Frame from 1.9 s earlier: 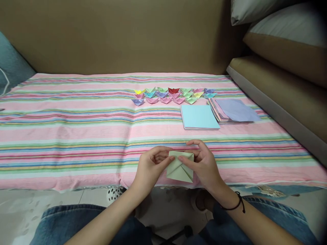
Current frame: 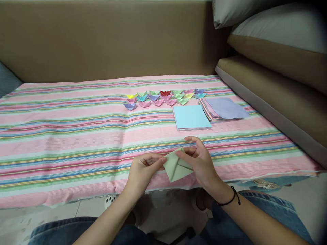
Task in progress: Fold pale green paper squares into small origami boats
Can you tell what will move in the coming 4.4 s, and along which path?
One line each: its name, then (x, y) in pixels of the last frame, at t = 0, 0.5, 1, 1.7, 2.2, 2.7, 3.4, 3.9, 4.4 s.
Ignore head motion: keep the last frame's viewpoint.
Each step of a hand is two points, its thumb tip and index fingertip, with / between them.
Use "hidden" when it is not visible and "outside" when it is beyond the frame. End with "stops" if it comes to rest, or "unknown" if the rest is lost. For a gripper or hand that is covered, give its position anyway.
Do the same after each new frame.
folded pale green origami paper: (178, 165) (179, 166) (178, 165) (178, 166) (182, 170) (170, 148) (174, 142) (178, 150) (176, 147)
left hand: (167, 159)/(166, 159) (169, 160)/(167, 160) (167, 159)/(166, 159) (167, 159)/(166, 160) (171, 165)/(168, 162) (163, 155)/(162, 149) (168, 151)/(166, 144) (172, 158)/(176, 145) (171, 158)/(174, 141)
right hand: (178, 151)/(186, 140) (181, 148)/(189, 138) (187, 142)/(188, 137) (178, 152)/(184, 140) (177, 157)/(183, 139) (179, 146)/(177, 140) (174, 151)/(180, 135) (176, 148)/(184, 135) (177, 148)/(183, 135)

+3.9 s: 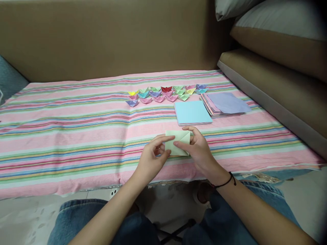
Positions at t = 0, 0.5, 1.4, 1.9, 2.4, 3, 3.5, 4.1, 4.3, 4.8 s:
folded pale green origami paper: (178, 143) (177, 140) (172, 136) (170, 145) (172, 145) (173, 146) (171, 142) (171, 147) (172, 156) (173, 159)
left hand: (172, 150)/(176, 139) (171, 150)/(174, 134) (168, 146)/(165, 129) (171, 148)/(160, 130) (168, 145)/(155, 131) (172, 151)/(158, 133) (160, 144)/(146, 131) (160, 149)/(161, 147) (162, 158)/(167, 158) (171, 175)/(173, 158)
right hand: (176, 141)/(184, 129) (177, 141)/(183, 129) (176, 139)/(172, 138) (173, 148)/(171, 149) (174, 147)/(173, 148) (172, 150)/(174, 154) (181, 144)/(181, 146) (185, 149)/(184, 146) (186, 154)/(182, 155) (182, 164)/(177, 160)

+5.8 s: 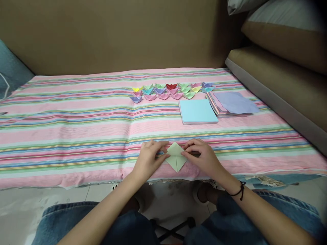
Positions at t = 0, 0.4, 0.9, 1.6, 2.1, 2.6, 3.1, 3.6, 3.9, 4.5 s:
left hand: (169, 155)/(170, 144) (157, 153)/(165, 146) (187, 179)/(179, 154) (186, 177)/(179, 153) (187, 177)/(179, 153) (187, 177)/(179, 153) (189, 179)/(184, 154) (186, 179)/(177, 155) (175, 172)/(167, 156) (165, 161)/(170, 153)
right hand: (183, 152)/(184, 156) (182, 150)/(185, 155) (182, 149)/(185, 153) (182, 148)/(187, 153) (182, 150)/(188, 151) (189, 151)/(190, 147) (185, 148)/(185, 144) (183, 149)/(175, 144) stops

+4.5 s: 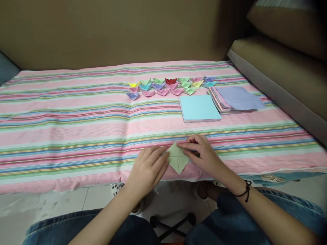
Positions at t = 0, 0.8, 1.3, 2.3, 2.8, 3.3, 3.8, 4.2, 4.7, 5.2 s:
folded pale green origami paper: (177, 157) (178, 155) (178, 158) (177, 153) (177, 154) (171, 151) (174, 147) (179, 156) (184, 157) (184, 156)
left hand: (167, 163)/(171, 154) (177, 166)/(178, 157) (164, 165)/(166, 159) (174, 158)/(170, 141) (175, 157)/(164, 141) (173, 154)/(158, 136) (164, 147)/(149, 131) (169, 154)/(157, 138) (176, 162)/(180, 156) (175, 154)/(170, 152)
right hand: (186, 150)/(177, 144) (183, 152)/(185, 144) (195, 152)/(195, 144) (181, 156)/(179, 140) (178, 156)/(181, 138) (184, 151)/(192, 134) (191, 146)/(200, 131) (187, 152)/(190, 135) (189, 153)/(186, 149) (186, 155)/(182, 152)

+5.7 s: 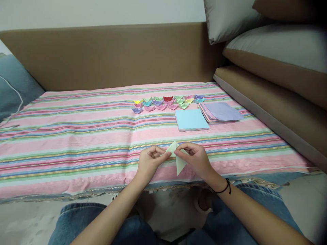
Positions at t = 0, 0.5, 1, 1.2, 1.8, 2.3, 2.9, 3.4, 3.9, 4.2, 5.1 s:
left hand: (172, 154)/(167, 156) (173, 155)/(167, 158) (173, 155)/(167, 158) (172, 155)/(166, 159) (175, 157)/(169, 161) (174, 156)/(169, 161) (180, 160)/(167, 149) (179, 159)/(167, 151) (175, 157)/(164, 149) (174, 155)/(164, 148) (167, 151)/(162, 147)
right hand: (176, 151)/(177, 152) (179, 148)/(182, 142) (179, 148)/(177, 144) (178, 149)/(177, 146) (178, 149)/(178, 153) (178, 149)/(177, 152) (180, 146)/(183, 152) (179, 147)/(181, 152) (180, 147)/(183, 152) (180, 147)/(182, 151) (182, 146)/(183, 149)

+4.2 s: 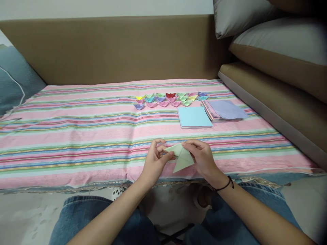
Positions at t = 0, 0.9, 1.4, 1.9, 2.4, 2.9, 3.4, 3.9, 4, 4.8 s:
folded pale green origami paper: (181, 157) (182, 156) (181, 160) (182, 159) (183, 159) (171, 156) (175, 146) (174, 151) (175, 152) (174, 145)
left hand: (176, 152)/(166, 144) (169, 147)/(164, 143) (181, 161)/(171, 147) (178, 155)/(168, 146) (172, 150)/(171, 146) (171, 150)/(159, 140) (169, 148)/(165, 141) (168, 152)/(171, 151) (169, 153)/(172, 151) (172, 152)/(169, 152)
right hand: (182, 143)/(184, 148) (184, 142)/(185, 146) (179, 148)/(180, 152) (181, 145)/(183, 150) (183, 144)/(185, 149) (183, 143)/(179, 144) (182, 148)/(183, 148) (182, 151)/(181, 150) (181, 152)/(181, 151) (179, 152)/(178, 150)

